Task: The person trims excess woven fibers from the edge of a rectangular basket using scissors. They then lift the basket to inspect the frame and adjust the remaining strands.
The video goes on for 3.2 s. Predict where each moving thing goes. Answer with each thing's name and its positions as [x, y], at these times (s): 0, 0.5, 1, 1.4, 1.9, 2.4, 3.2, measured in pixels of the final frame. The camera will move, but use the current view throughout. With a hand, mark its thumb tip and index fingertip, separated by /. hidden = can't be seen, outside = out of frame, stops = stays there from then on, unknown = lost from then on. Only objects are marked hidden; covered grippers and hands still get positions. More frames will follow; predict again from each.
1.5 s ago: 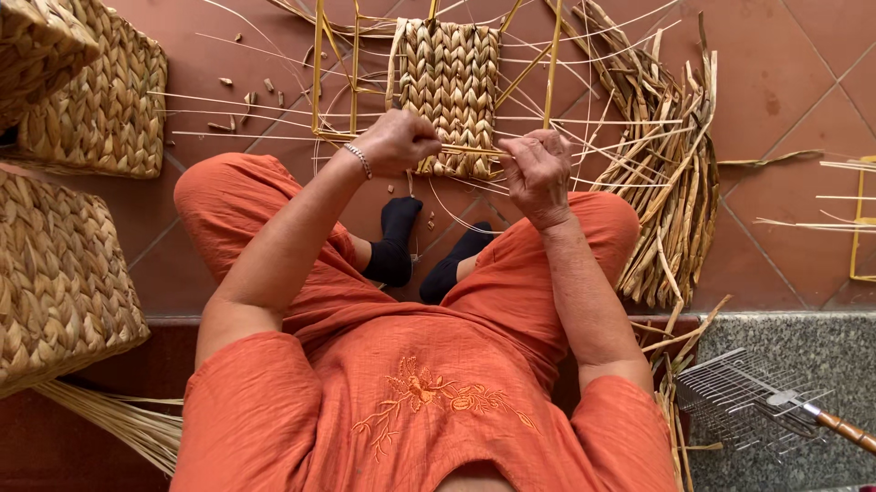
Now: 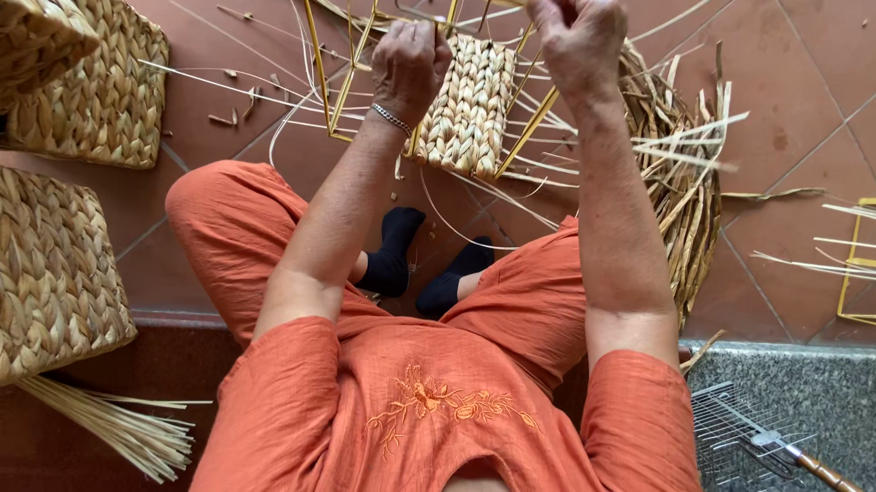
partly woven basket with yellow wire frame: [463, 101] [457, 100] [466, 88] [488, 81] [460, 133] [500, 103] [527, 101]
left hand: [437, 32]/[431, 41] [424, 104]/[419, 111] [436, 98]/[429, 102] [453, 50]/[446, 52] [477, 69]/[469, 82] [391, 188]/[401, 188] [363, 87]/[379, 66]

